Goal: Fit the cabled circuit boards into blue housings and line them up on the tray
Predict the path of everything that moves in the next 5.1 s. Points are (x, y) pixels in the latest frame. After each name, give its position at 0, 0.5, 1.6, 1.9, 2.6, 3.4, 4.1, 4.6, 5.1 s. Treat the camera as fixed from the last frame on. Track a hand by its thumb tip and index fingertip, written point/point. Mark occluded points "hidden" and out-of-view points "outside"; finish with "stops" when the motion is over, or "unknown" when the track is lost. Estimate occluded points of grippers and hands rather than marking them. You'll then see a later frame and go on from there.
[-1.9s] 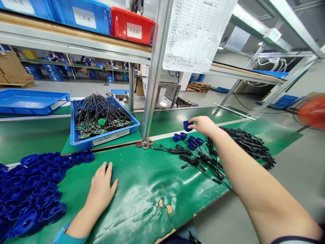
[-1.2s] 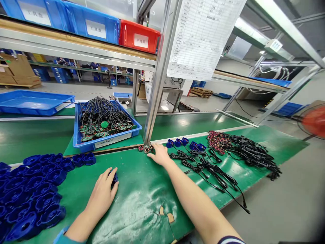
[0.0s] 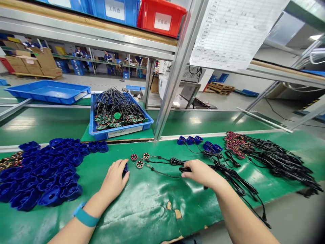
blue plastic housing: (125, 168) (125, 169) (129, 166) (129, 166) (126, 166) (131, 172) (132, 174) stops
round yellow circuit board with cable: (140, 164) (138, 167) (137, 171) (136, 171) (140, 165) (134, 171) (134, 173) stops
left hand: (127, 171)/(128, 160) (128, 173)/(130, 162) (131, 174)/(136, 167) (130, 174)/(136, 167) (129, 170)/(124, 157) (132, 178)/(135, 165) (132, 179)/(136, 166) stops
right hand: (183, 173)/(187, 173) (138, 173)/(138, 170) (135, 175)/(136, 170) (135, 175)/(135, 170) (137, 170)/(138, 163) (136, 174)/(132, 169) (136, 175)/(133, 170) (137, 179)/(133, 171) (133, 185)/(134, 174)

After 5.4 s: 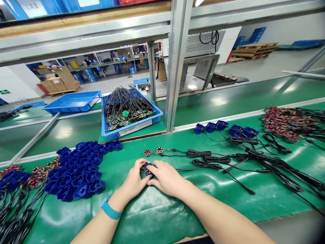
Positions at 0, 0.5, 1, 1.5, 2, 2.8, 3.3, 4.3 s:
left hand: (150, 175)/(147, 162) (149, 175)/(148, 162) (147, 172)/(149, 166) (145, 171)/(146, 166) (151, 176)/(145, 167) (151, 175)/(152, 166) stops
right hand: (149, 184)/(147, 170) (150, 186)/(147, 169) (158, 168)/(156, 166) (155, 168)/(154, 166) (156, 165)/(154, 165) (153, 170)/(152, 165) (154, 166)/(153, 159) (150, 169)/(150, 162)

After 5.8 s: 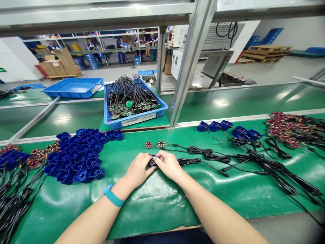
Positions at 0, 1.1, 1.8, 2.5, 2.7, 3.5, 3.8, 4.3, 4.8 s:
blue plastic housing: (152, 161) (151, 159) (152, 162) (172, 155) (177, 149) (188, 130) stops
round yellow circuit board with cable: (152, 162) (151, 160) (152, 162) hidden hidden (188, 129) stops
round red circuit board with cable: (148, 144) (148, 144) (148, 144) (148, 144) (148, 144) (147, 145) (149, 154) (152, 156) (148, 157)
blue plastic housing: (119, 136) (119, 136) (119, 136) (119, 136) (122, 137) (137, 152) (137, 153) (140, 156) (146, 159)
left hand: (155, 166)/(154, 160) (150, 165)/(152, 156) (154, 169)/(154, 160) (132, 145)/(120, 131) (131, 146)/(123, 137) (141, 155)/(136, 147) (141, 156)/(137, 146) (143, 159)/(140, 148) (149, 164)/(149, 153)
right hand: (154, 158)/(156, 160) (149, 170)/(151, 157) (149, 172)/(153, 163) (176, 159)/(174, 152) unknown

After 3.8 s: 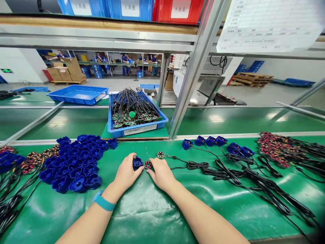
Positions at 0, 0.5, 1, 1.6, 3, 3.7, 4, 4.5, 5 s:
round red circuit board with cable: (148, 165) (152, 167) (149, 168) (148, 168) (149, 170) (146, 170) (145, 168) (145, 170) (149, 174)
blue plastic housing: (137, 163) (141, 166) (148, 169) (148, 169) (151, 171) (147, 170) (146, 168) (145, 170) (150, 174)
left hand: (141, 166)/(137, 156) (143, 170)/(141, 158) (149, 175)/(149, 164) (150, 175)/(150, 164) (150, 178)/(148, 165) (147, 173)/(149, 166) (146, 172)/(148, 167) (150, 176)/(147, 167) (151, 178)/(152, 172)
right hand: (148, 169)/(149, 163) (151, 169)/(153, 166) (150, 173)/(148, 165) (149, 171)/(147, 165) (146, 189)/(148, 174) (157, 168)/(155, 166) (158, 166)/(154, 170) (158, 167)/(156, 167) (157, 167)/(157, 168)

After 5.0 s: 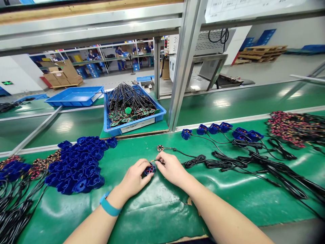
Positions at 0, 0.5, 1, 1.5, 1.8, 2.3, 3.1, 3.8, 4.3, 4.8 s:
round red circuit board with cable: (149, 170) (151, 168) (150, 168) (150, 169) (150, 169) (150, 170) (150, 167) (150, 164) stops
blue plastic housing: (148, 171) (150, 168) (150, 168) (150, 168) (150, 169) (150, 170) (150, 167) (150, 163) stops
left hand: (151, 174)/(152, 168) (154, 174)/(152, 164) (152, 173)/(154, 164) (152, 173)/(154, 165) (153, 173)/(154, 167) (153, 174)/(153, 168) (153, 173)/(151, 164) (151, 168)/(151, 160) (149, 168)/(148, 158) (150, 169)/(149, 162)
right hand: (157, 162)/(157, 163) (155, 166)/(155, 164) (151, 165)/(153, 159) (151, 167)/(152, 164) (151, 168)/(154, 164) (153, 166)/(155, 167) (149, 178)/(150, 164) (151, 178)/(150, 160) (149, 175)/(148, 158) (149, 174)/(148, 159)

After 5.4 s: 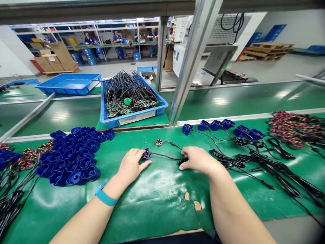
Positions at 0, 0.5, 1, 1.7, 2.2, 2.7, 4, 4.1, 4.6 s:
round red circuit board with cable: (146, 155) (142, 159) (153, 165) (183, 141) (187, 138) (192, 135) stops
round yellow circuit board with cable: (158, 142) (158, 142) (158, 142) (158, 142) (158, 142) (155, 155) (151, 156) (152, 157) (148, 160)
blue plastic housing: (145, 155) (141, 159) (152, 166) (183, 142) (187, 139) (191, 136) stops
blue plastic housing: hidden hidden hidden hidden hidden (119, 147) (143, 159) (143, 158) (145, 161)
left hand: (149, 161)/(146, 152) (145, 161)/(143, 156) (153, 173)/(155, 162) (129, 149)/(118, 140) (119, 147)/(106, 141) (134, 155)/(132, 145) (146, 164)/(146, 148) (146, 163)/(143, 150) (146, 166)/(146, 151)
right hand: (182, 167)/(182, 157) (176, 147)/(176, 146) (175, 149)/(169, 143) (186, 146)/(187, 139) (171, 145)/(175, 134) (156, 159)/(155, 153) (152, 162)/(149, 154) (152, 163)/(149, 154) (150, 165)/(144, 154)

